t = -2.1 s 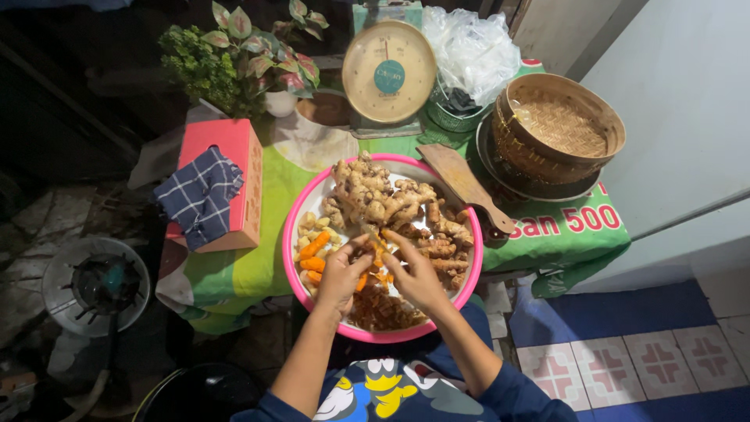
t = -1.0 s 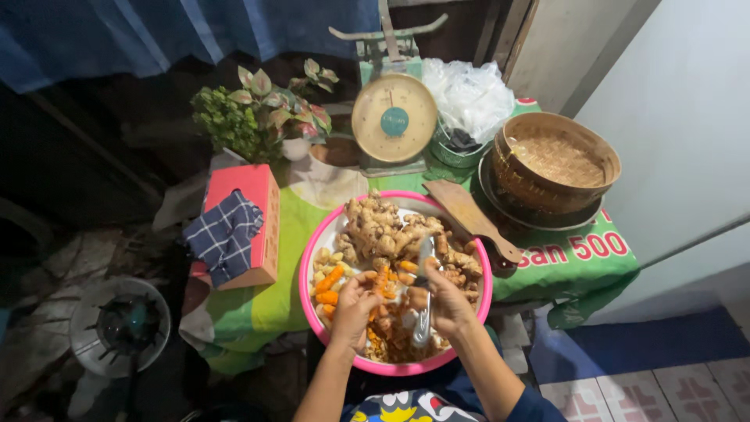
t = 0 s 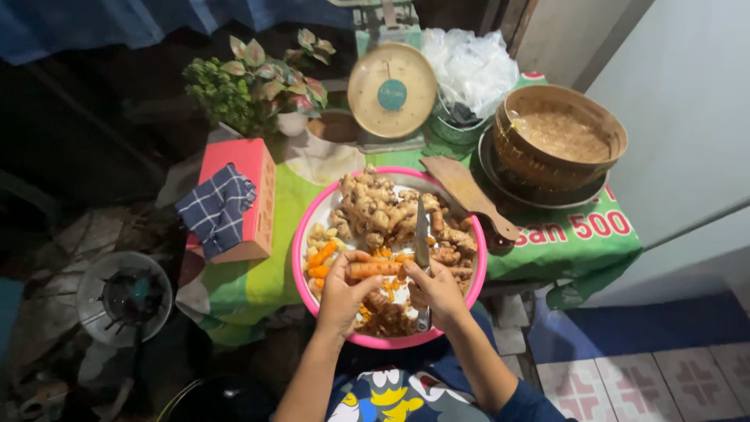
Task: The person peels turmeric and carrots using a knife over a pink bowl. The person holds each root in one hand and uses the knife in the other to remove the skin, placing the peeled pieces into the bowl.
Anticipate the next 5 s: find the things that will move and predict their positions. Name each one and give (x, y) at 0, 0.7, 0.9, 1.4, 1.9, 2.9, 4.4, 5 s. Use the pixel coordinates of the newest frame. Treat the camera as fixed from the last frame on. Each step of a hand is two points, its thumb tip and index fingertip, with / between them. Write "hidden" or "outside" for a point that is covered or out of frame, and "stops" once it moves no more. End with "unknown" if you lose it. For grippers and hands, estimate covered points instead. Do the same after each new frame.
small kitchen knife: (422, 258) (386, 285) (378, 282) (375, 275) (384, 273) (408, 284) (378, 281) (380, 278)
long turmeric root: (375, 270) (358, 247) (363, 248) (367, 262) (368, 264) (359, 259) (377, 253) (375, 257)
left hand: (379, 278)/(369, 258) (351, 246)/(349, 226) (355, 249)/(356, 228) (359, 260)/(358, 243) (361, 266)/(356, 243) (361, 276)/(340, 235) (371, 278)/(374, 242) (366, 282)/(371, 250)
right hand: (409, 264)/(408, 275) (394, 303)/(388, 268) (387, 301)/(386, 264) (387, 297)/(384, 266) (393, 282)/(389, 277) (416, 282)/(401, 272) (386, 296)/(385, 269) (387, 294)/(387, 269)

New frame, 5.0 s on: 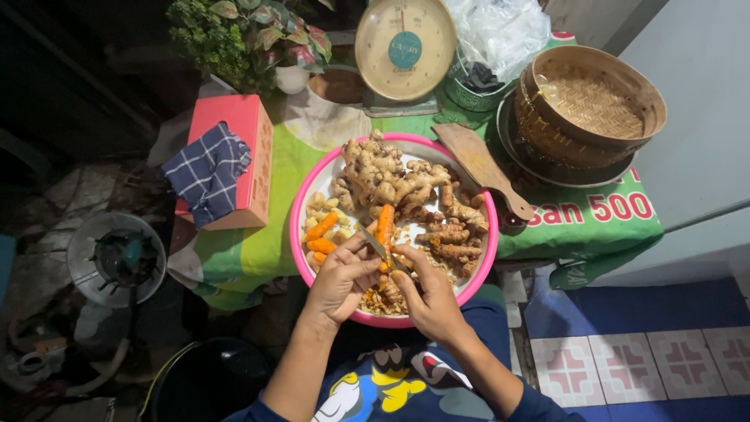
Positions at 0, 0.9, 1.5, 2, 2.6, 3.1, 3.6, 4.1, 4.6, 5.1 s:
small kitchen knife: (389, 258) (382, 267) (393, 255) (398, 253) (414, 256) (394, 257) (387, 279) (389, 263) (394, 262) (420, 254)
long turmeric root: (384, 234) (372, 234) (386, 237) (390, 242) (380, 245) (378, 245) (370, 240) (377, 241) (385, 251) (389, 254)
left hand: (374, 261)/(379, 226) (368, 256)/(365, 218) (380, 258)/(380, 230) (383, 260)/(383, 237) (370, 258)/(378, 237) (370, 255)/(371, 232) (363, 254)/(368, 228) (370, 259)/(377, 239) (376, 261)/(382, 243) (386, 264)/(392, 245)
right hand: (397, 275)/(397, 248) (401, 286)/(390, 254) (399, 270)/(395, 243) (400, 263)/(400, 238) (418, 251)/(404, 252) (403, 271)/(403, 238) (394, 289)/(386, 260) (392, 278)/(392, 252) (401, 275)/(396, 243) (428, 254)/(414, 241)

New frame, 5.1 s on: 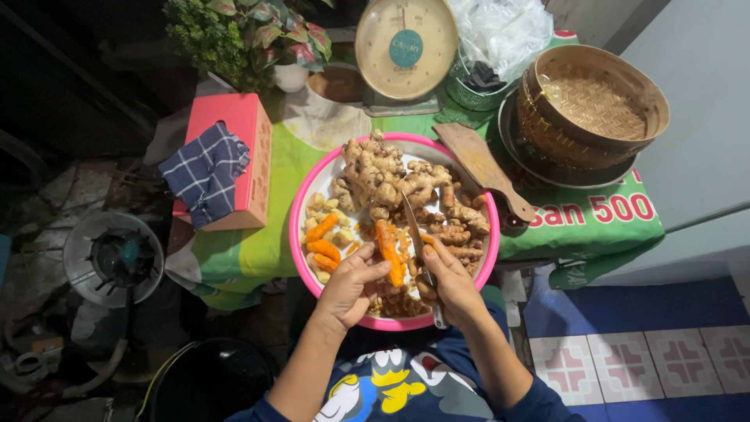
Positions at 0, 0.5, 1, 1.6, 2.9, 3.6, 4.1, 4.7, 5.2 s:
small kitchen knife: (420, 252) (421, 255) (428, 244) (392, 263) (405, 262) (382, 285) (384, 272) (387, 272) (397, 274)
long turmeric root: (389, 252) (389, 250) (394, 266) (367, 249) (372, 247) (364, 248) (373, 252) stops
left hand: (386, 263)/(391, 243) (375, 248)/(381, 239) (383, 268)/(389, 243) (364, 248)/(365, 238) (366, 250)/(358, 218) (360, 254)/(359, 217) (366, 275)/(366, 221) (370, 271)/(371, 222) (367, 262)/(368, 220)
right hand: (428, 252)/(413, 239) (408, 263)/(404, 261) (430, 253)/(440, 218) (397, 278)/(398, 243) (410, 264)/(401, 244) (394, 297)/(384, 264) (391, 285)/(387, 265) (395, 280)/(389, 259) (404, 280)/(393, 253)

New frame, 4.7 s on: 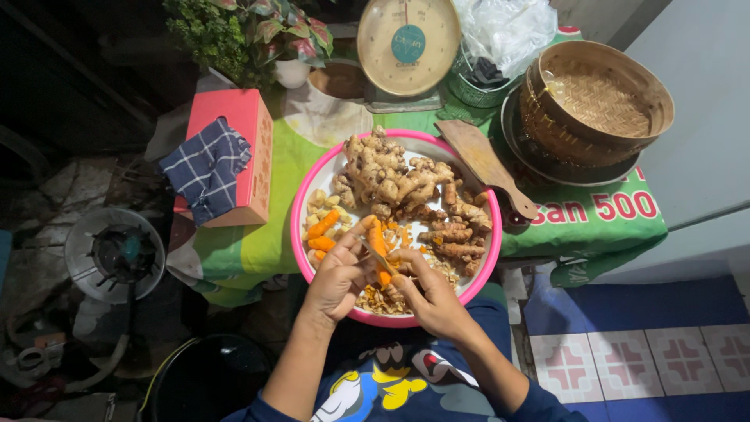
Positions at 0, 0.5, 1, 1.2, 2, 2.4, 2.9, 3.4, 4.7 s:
small kitchen knife: (388, 268) (398, 270) (385, 280) (385, 278) (401, 269) (396, 266) (403, 262) (425, 265) (387, 281)
left hand: (371, 267)/(372, 217) (368, 258)/(370, 215) (362, 254)/(360, 213) (365, 262)/(363, 214) (372, 266)/(377, 223) (377, 269)/(384, 228) (374, 265)/(378, 219) (380, 266)/(372, 223) (360, 251)/(366, 228)
right hand: (396, 276)/(391, 255) (405, 276)/(394, 249) (398, 292)/(386, 262) (394, 287)/(388, 264) (403, 281)/(392, 253) (403, 277)/(398, 254) (408, 276)/(400, 247) (429, 256)/(416, 238) (396, 293)/(388, 261)

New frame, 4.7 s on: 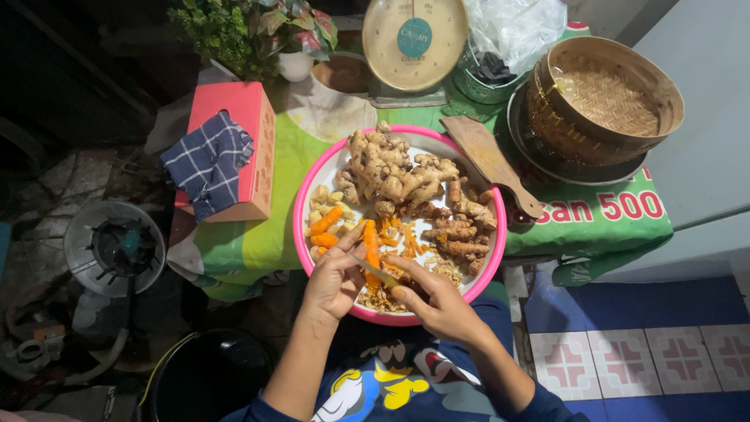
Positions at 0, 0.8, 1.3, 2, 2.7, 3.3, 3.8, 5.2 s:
small kitchen knife: (388, 279) (392, 264) (393, 265) (398, 267) (398, 258) (416, 246) (428, 264) (369, 269)
long turmeric root: (371, 253) (381, 257) (383, 261) (381, 260) (392, 270) (407, 275) (375, 258) (362, 281)
left hand: (361, 248)/(367, 225) (371, 256)/(377, 227) (375, 263)/(379, 230) (367, 266)/(379, 229) (383, 262)/(389, 239) (397, 271)/(406, 244) (363, 254)/(374, 230) (362, 264)/(366, 249)
right hand: (397, 291)/(389, 258) (399, 279)/(394, 250) (400, 276)/(396, 252) (403, 281)/(397, 247) (405, 270)/(403, 247) (418, 252)/(411, 246) (434, 247)/(423, 247) (373, 282)/(375, 254)

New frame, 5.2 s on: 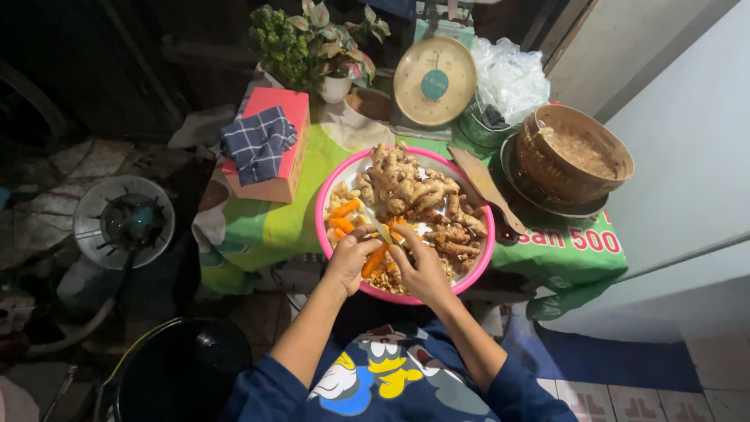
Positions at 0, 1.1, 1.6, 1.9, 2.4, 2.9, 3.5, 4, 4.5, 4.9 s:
small kitchen knife: (389, 239) (398, 233) (409, 239) (410, 239) (425, 239) (439, 270) (442, 269) (436, 274) stops
long turmeric root: (376, 256) (387, 193) (383, 170) (385, 170) (387, 194) (388, 180) stops
peeled orange turmeric piece: (345, 209) (345, 209) (345, 209) (345, 209) (345, 209) (345, 209) (345, 209) (353, 215) (357, 234) (359, 246)
pale peeled ginger pieces: (388, 189) (388, 189) (388, 189) (388, 189) (388, 189) (388, 189) (388, 189) (388, 189) (388, 189) (373, 194)
left hand: (379, 240)/(384, 229) (377, 228)/(384, 208) (373, 212)/(376, 195) (376, 216)/(375, 197) (376, 232)/(373, 215) (363, 257)/(375, 238) (359, 237)/(363, 242) (380, 244)/(362, 219) (378, 270)/(387, 253) (367, 247)/(363, 236)
right hand: (392, 249)/(395, 228) (400, 246)/(396, 229) (412, 246)/(408, 232) (414, 249)/(409, 238) (423, 243)/(421, 229) (443, 277)/(441, 268) (436, 273)/(428, 271) (429, 278)/(421, 278) stops

